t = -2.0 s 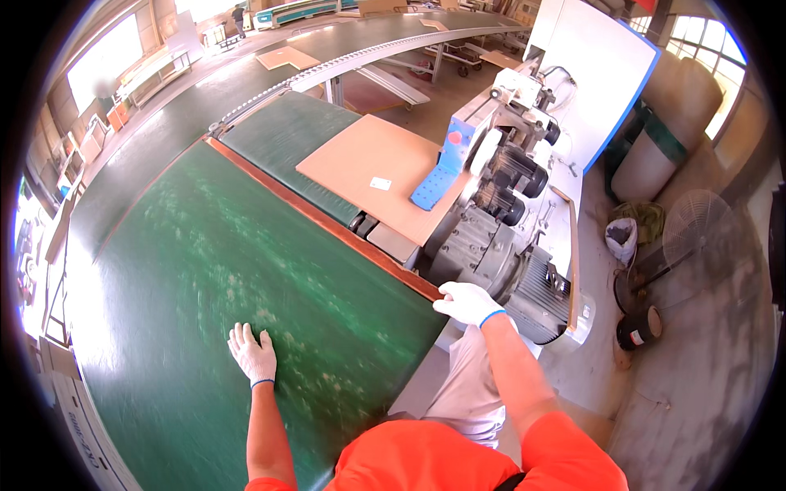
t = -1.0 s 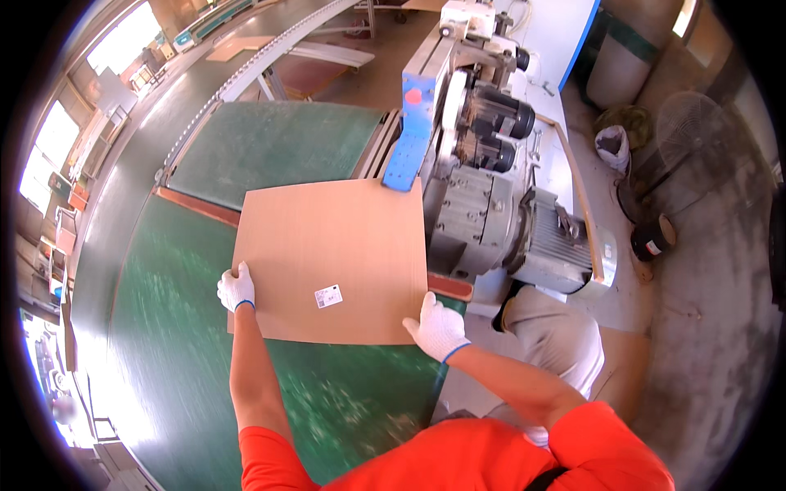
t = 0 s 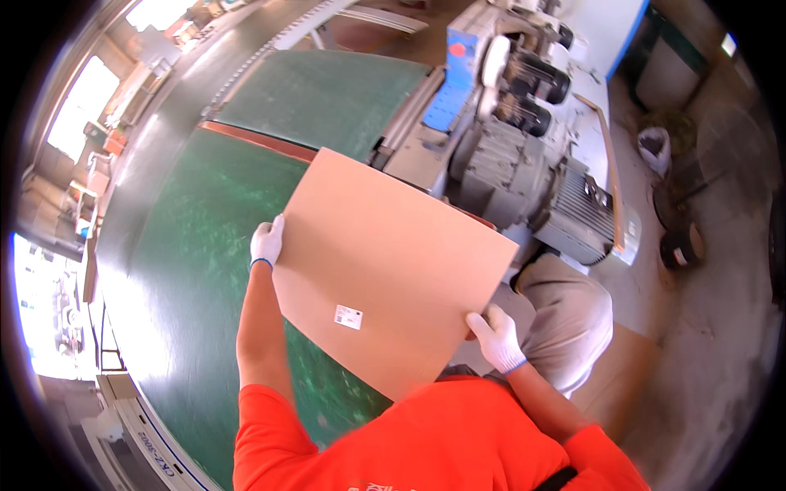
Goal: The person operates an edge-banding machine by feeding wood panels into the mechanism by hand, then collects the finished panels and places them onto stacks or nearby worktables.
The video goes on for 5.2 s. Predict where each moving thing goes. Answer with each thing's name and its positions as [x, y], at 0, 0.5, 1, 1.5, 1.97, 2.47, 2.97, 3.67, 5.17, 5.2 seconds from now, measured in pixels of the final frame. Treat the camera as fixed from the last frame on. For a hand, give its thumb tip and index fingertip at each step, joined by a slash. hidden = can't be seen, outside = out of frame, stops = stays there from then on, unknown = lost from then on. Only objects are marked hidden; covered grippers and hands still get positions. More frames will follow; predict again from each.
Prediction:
small square wood panel with label: [383, 270] [350, 236] [394, 312] [373, 452] outside outside outside hidden hidden hidden
medium grooved wood panel with label: [450, 1] [450, 1] [450, 1] [450, 1] [450, 1] [450, 1] [450, 1] [450, 1] [367, 173] [364, 177]
left hand: [282, 216]/[277, 231] [228, 220]/[226, 195] [267, 333]/[274, 318] outside [596, 486]/outside [627, 470]/[622, 473] [604, 457]/[605, 462] [364, 421]/[350, 429] [403, 303]/[388, 297] [407, 298]/[391, 293]
right hand: [473, 314]/[471, 318] [531, 259]/[514, 254] [556, 263]/[544, 262] [422, 300]/[431, 299] outside/[407, 486] outside/[443, 487] [404, 391]/[407, 390] [378, 205]/[378, 202] [380, 117]/[384, 93] [377, 120]/[380, 96]

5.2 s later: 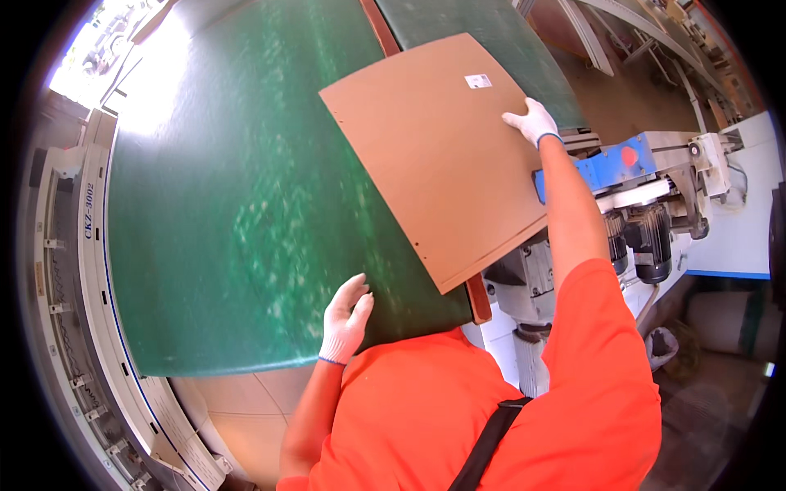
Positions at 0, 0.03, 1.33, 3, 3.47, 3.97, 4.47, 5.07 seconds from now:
medium grooved wood panel with label: [445, 157] [439, 158] [293, 477] outside outside outside hidden hidden
left hand: [367, 298]/[360, 278] [373, 298]/[366, 278] outside/[307, 490] [384, 490]/[380, 479] [400, 421]/[405, 417] [289, 389]/[282, 395] [239, 284]/[220, 282] [247, 241]/[232, 231]
right hand: [504, 117]/[528, 100] [499, 117]/[523, 98] [317, 391]/[320, 375] [381, 401]/[375, 393] [350, 348]/[342, 333] [385, 302]/[384, 276] [402, 269]/[415, 243] [393, 270]/[408, 247]

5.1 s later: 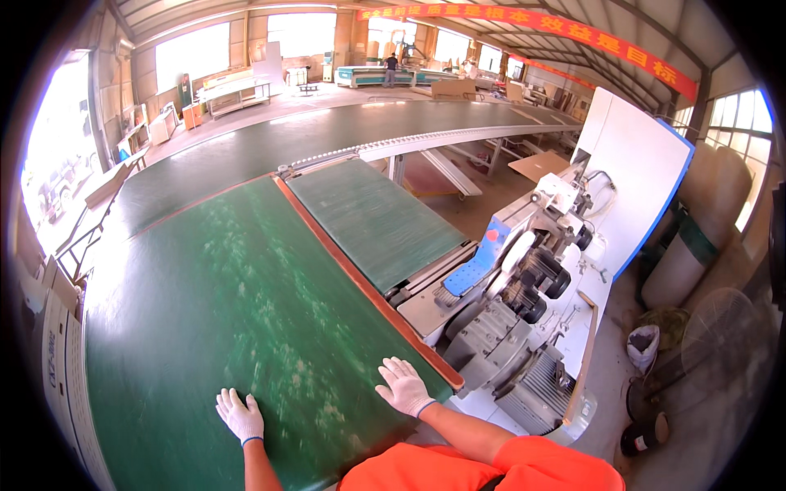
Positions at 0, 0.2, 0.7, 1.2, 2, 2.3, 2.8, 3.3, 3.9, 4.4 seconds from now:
left hand: [248, 399]/[231, 391] [256, 396]/[239, 387] [264, 392]/[248, 382] stops

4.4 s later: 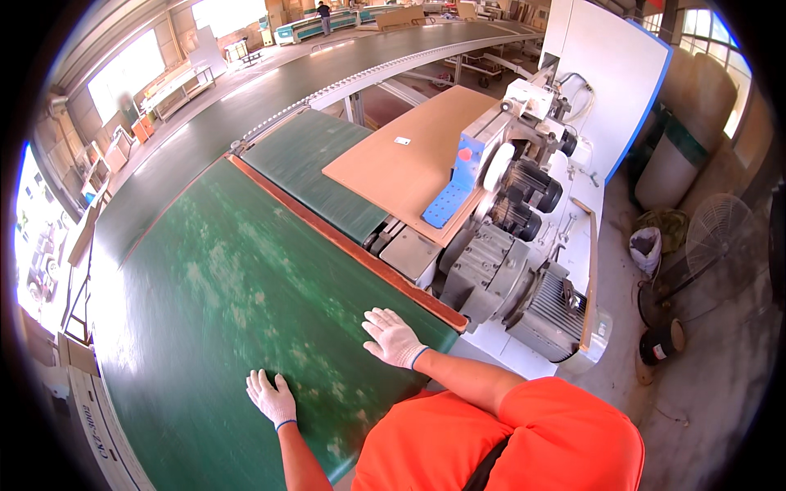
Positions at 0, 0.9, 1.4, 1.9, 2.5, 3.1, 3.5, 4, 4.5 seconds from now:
large long grooved wood panel with label: [418, 155] [418, 155] [361, 219] [342, 241] [321, 289] [300, 336] [283, 376] [211, 451] [189, 481]
right hand: [368, 344]/[367, 323] [369, 350]/[368, 327] [368, 356]/[360, 337] [371, 347]/[367, 336] [358, 362]/[357, 355] [376, 420]/[376, 411] [352, 467]/[349, 461] outside outside

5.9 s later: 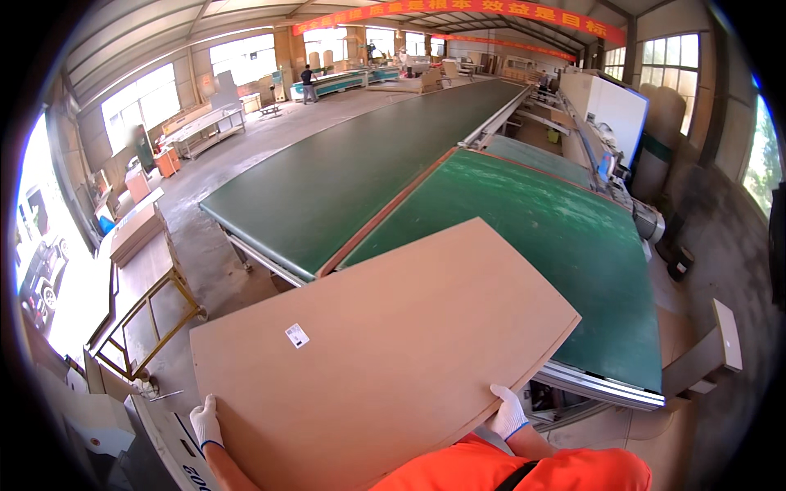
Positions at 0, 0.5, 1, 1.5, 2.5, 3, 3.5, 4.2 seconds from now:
large long grooved wood panel with label: [375, 350] [212, 317] [146, 316] [112, 325] [90, 307] [96, 300] [99, 299] hidden
left hand: [208, 398]/[213, 417] [132, 392]/[141, 403] [104, 396]/[110, 403] [94, 398]/[100, 406] [89, 353]/[91, 360] [98, 347]/[100, 354] [155, 333]/[157, 338] [208, 314]/[206, 317]
right hand: [491, 388]/[481, 380] [306, 296]/[303, 297] [197, 267]/[195, 273] [151, 283]/[150, 289] [111, 303]/[114, 307] [137, 302]/[140, 304] [173, 321]/[173, 324] [220, 396]/[218, 396]

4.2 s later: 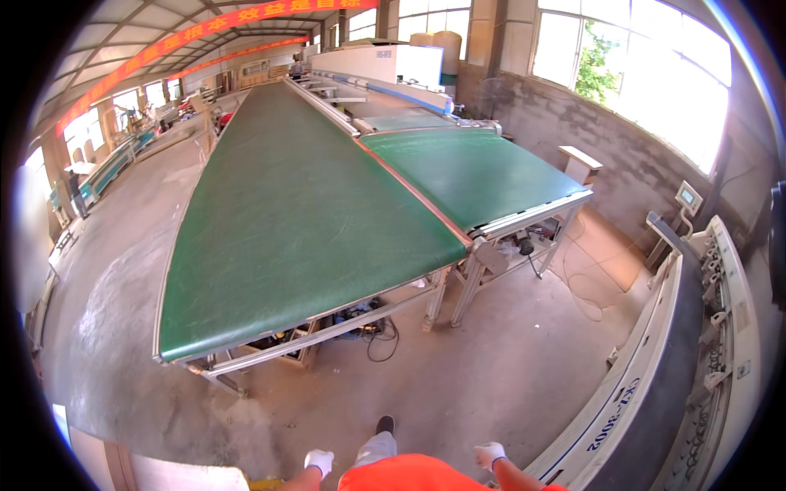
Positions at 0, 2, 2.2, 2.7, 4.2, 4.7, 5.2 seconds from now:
left hand: [328, 454]/[330, 459] [526, 241]/[523, 238] [500, 233]/[491, 226] [488, 230]/[478, 225] stops
right hand: [477, 446]/[475, 451] [555, 318]/[557, 323] [551, 258]/[556, 259] [542, 210]/[548, 204] stops

